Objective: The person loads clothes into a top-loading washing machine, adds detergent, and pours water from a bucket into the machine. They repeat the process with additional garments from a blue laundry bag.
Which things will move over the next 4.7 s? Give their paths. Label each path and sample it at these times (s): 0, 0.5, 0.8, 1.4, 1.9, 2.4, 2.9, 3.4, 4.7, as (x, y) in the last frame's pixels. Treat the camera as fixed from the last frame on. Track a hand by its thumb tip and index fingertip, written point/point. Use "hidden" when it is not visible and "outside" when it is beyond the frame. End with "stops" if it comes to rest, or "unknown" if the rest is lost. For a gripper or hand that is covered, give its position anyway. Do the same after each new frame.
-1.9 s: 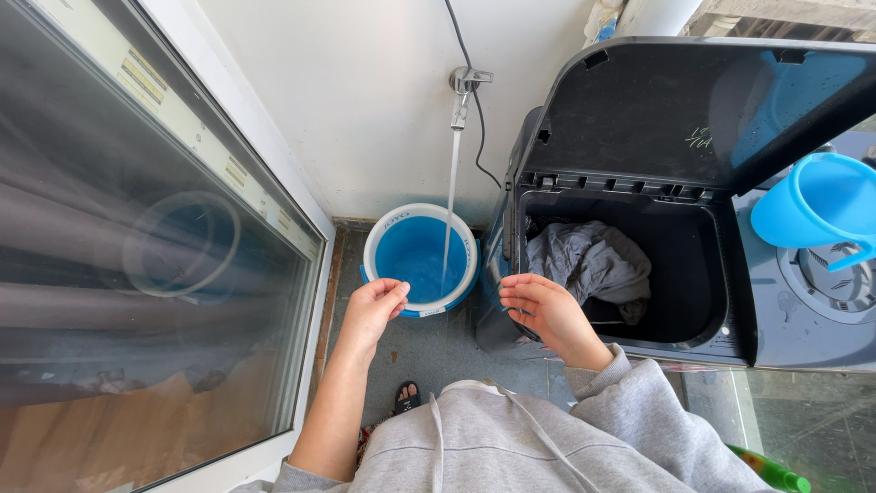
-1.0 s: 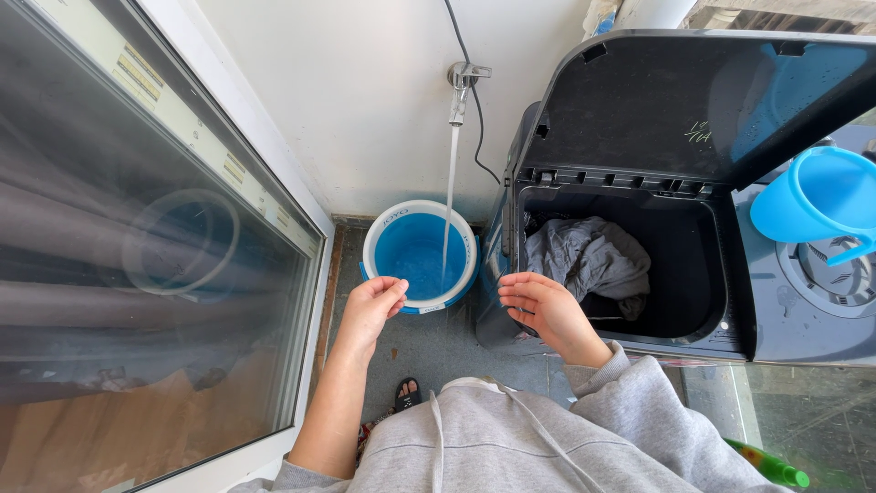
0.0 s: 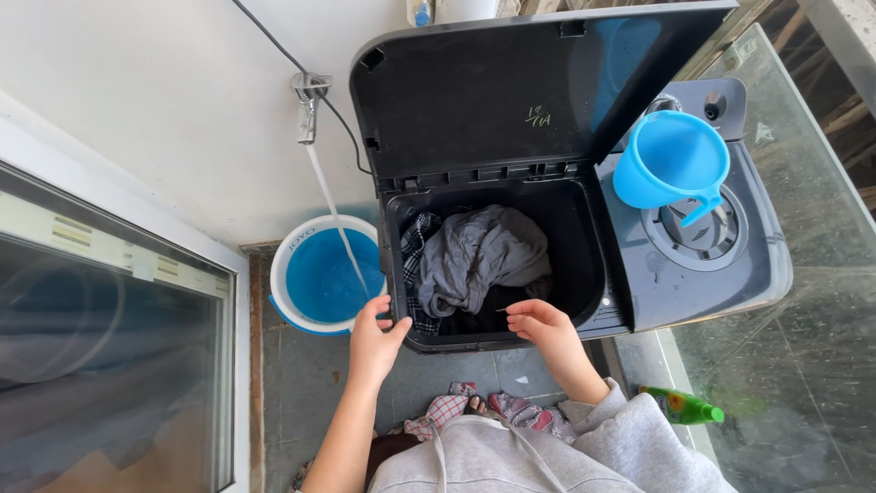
left hand: (409, 320)/(388, 300) (391, 336)/(391, 310) (406, 368)/(408, 333) (405, 384)/(414, 340) (401, 406)/(413, 343) (398, 418)/(412, 345) (408, 401)/(403, 349) (313, 374)/(321, 357) (244, 276)/(261, 272)
right hand: (517, 322)/(506, 311) (509, 344)/(502, 333) (511, 344)/(505, 333) (514, 351)/(503, 329) (508, 393)/(507, 332) (506, 397)/(508, 333) (518, 355)/(508, 321) (405, 339)/(405, 333) (321, 129)/(314, 97)

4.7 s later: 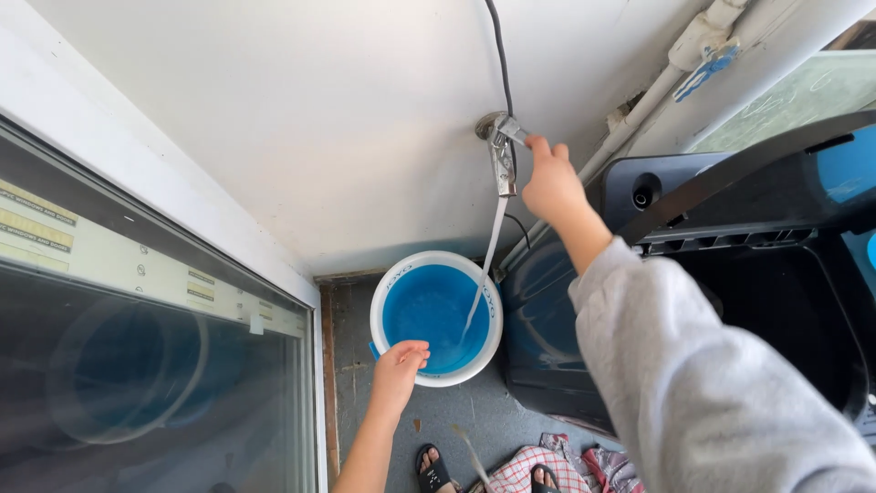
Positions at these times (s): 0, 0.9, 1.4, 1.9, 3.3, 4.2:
blue bucket with white rim: (437, 318) (440, 319) (441, 324) (432, 370) (553, 423) (592, 417)
left hand: (417, 353)/(429, 345) (395, 390)/(393, 384) (408, 366)/(401, 369) (383, 402)/(375, 401) outside outside
right hand: (544, 185)/(527, 144) (487, 356)/(513, 355) (486, 354)/(494, 340) (500, 392)/(498, 388) (787, 479)/(711, 463) (785, 420)/(722, 422)

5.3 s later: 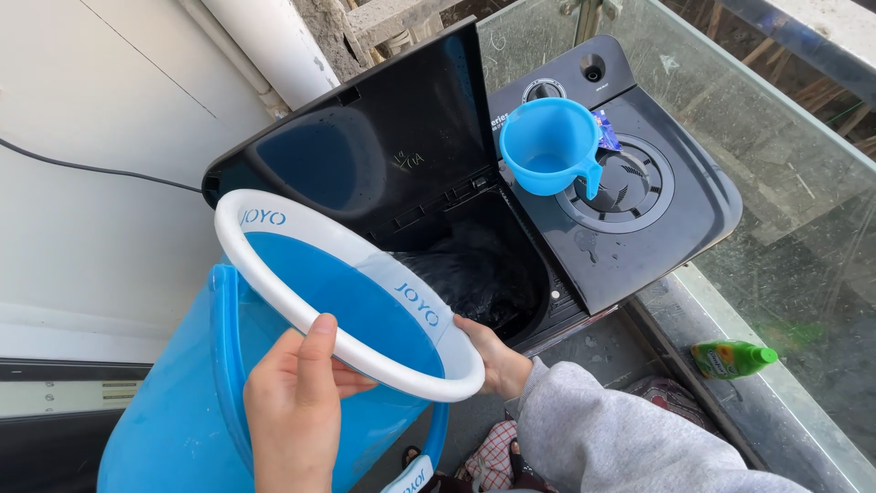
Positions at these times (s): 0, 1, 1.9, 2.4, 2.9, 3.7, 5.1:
blue bucket with white rim: (294, 349) (220, 358) (212, 370) (246, 367) (189, 446) (321, 349) (347, 333)
left hand: (324, 315)/(350, 337) (380, 341)/(380, 339) (381, 360)/(384, 366) (200, 484)/(216, 470) outside (302, 421)/(303, 431) (226, 362)/(241, 361)
right hand: (452, 315)/(425, 328) (425, 332)/(403, 343) (420, 338)/(404, 341) (385, 363)/(377, 355) (289, 445)/(297, 417) (361, 376)/(371, 366) (242, 216)/(249, 218)

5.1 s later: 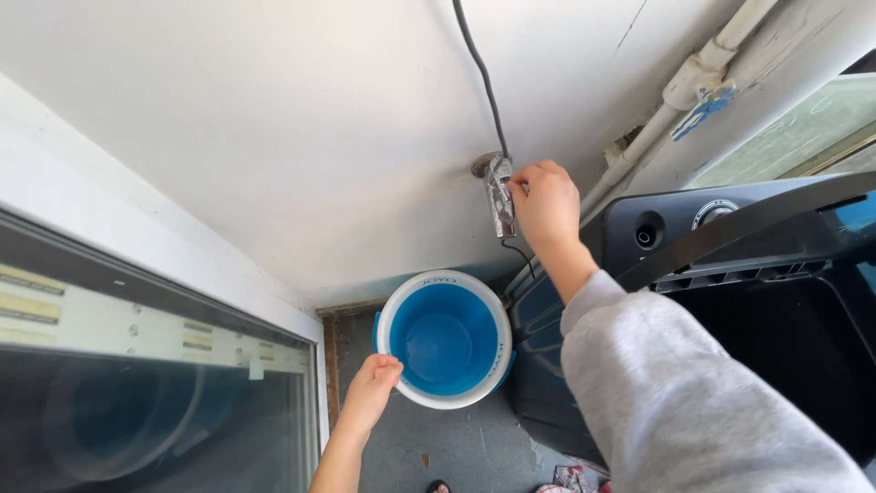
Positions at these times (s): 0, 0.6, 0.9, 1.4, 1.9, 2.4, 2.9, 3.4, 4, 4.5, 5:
black washing machine lid: (760, 226) (760, 226) (760, 226) (734, 189) (764, 245) (837, 335) (813, 386) (843, 409) (843, 409) (842, 379) outside
washing machine timer knob: (716, 216) (716, 216) (716, 216) (716, 216) (716, 216) (716, 216) (748, 230) (744, 229) (721, 225) outside outside
left hand: (397, 363)/(399, 362) (424, 358)/(426, 356) (483, 335)/(470, 326) outside/(802, 113) outside (839, 481)/(866, 394) outside/(788, 475) outside/(796, 484) outside/(793, 482) outside/(845, 438) outside
right hand: (510, 183)/(513, 189) (551, 186)/(528, 159) (600, 263)/(574, 251) outside outside outside (781, 241)/(762, 226) (729, 221)/(742, 235) (693, 214)/(676, 215) (777, 174)/(752, 208) outside

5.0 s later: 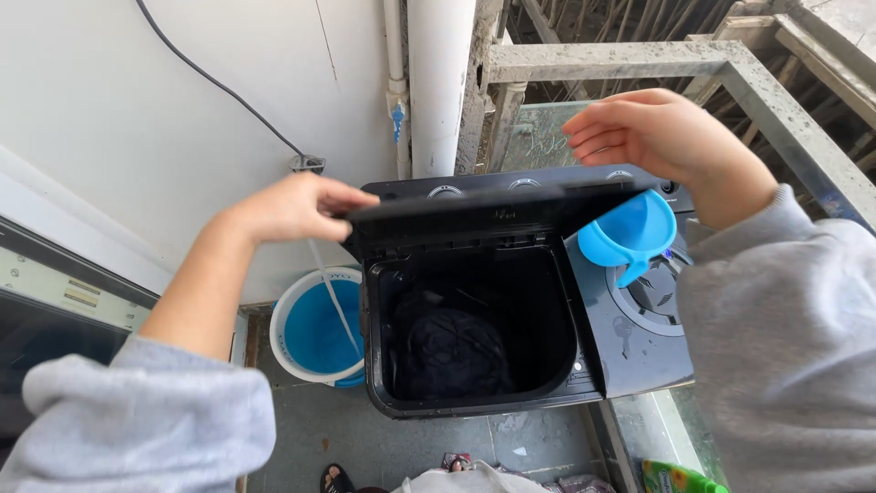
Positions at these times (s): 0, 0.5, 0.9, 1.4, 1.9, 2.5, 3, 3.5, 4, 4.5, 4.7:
black washing machine lid: (486, 216) (464, 180) (473, 181) (461, 177) stops
white and blue detergent packet: (668, 253) (668, 253) (668, 253) (668, 253) (668, 253) (668, 253) (668, 253) (668, 253) (668, 253) (655, 222) (652, 222)
left hand: (346, 232)/(376, 203) (346, 153)/(349, 140) (344, 168)/(333, 151) (336, 256)/(343, 253) (272, 370)/(293, 363) outside outside (297, 461)/(318, 454) (401, 395)/(415, 392) (455, 339)/(462, 341) (453, 327)/(461, 327)
right hand: (586, 112)/(567, 132) (631, 173)/(609, 182) (616, 227)/(620, 227) (639, 247)/(634, 248) (592, 247)/(590, 247) (313, 404)/(313, 410) outside outside (642, 343)/(634, 338) (635, 238)/(655, 214) (665, 235)/(656, 223)

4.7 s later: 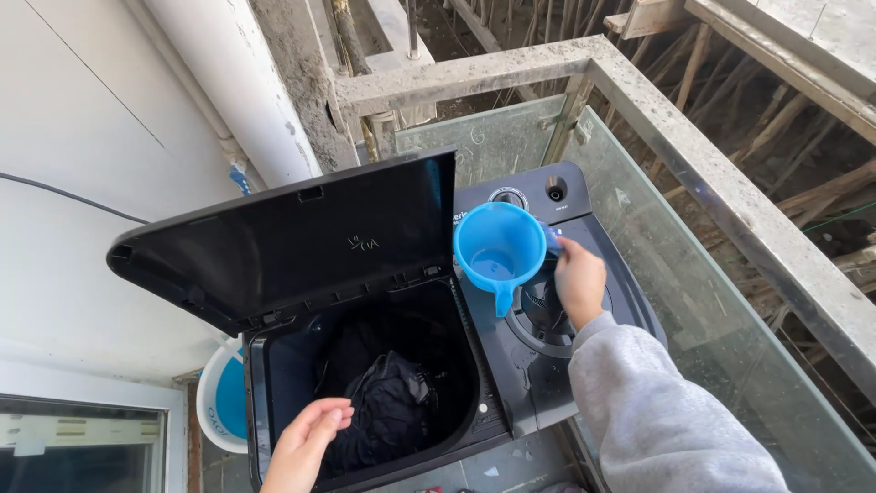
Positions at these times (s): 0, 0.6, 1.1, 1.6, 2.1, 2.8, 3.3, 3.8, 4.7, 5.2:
white and blue detergent packet: (552, 241) (479, 294) (422, 353) (364, 350) (339, 351) (328, 368) (354, 356) (401, 369) (418, 341) (447, 363)
left hand: (336, 410)/(352, 404) (390, 424)/(389, 371) (319, 447)/(329, 416) (239, 436)/(250, 417) (214, 461)/(228, 441) (216, 464)/(231, 445) (229, 460)/(244, 441) (241, 453)/(256, 436) (254, 450)/(268, 432) (291, 432)/(306, 414)
right hand: (566, 253)/(557, 240) (495, 333)/(483, 311) (420, 399)/(429, 377) (394, 377)/(400, 360) (371, 377)/(369, 369) (362, 378)/(358, 372) (385, 370)/(384, 365) (431, 378)/(426, 369) (452, 361)/(445, 357) (476, 382)/(472, 372)

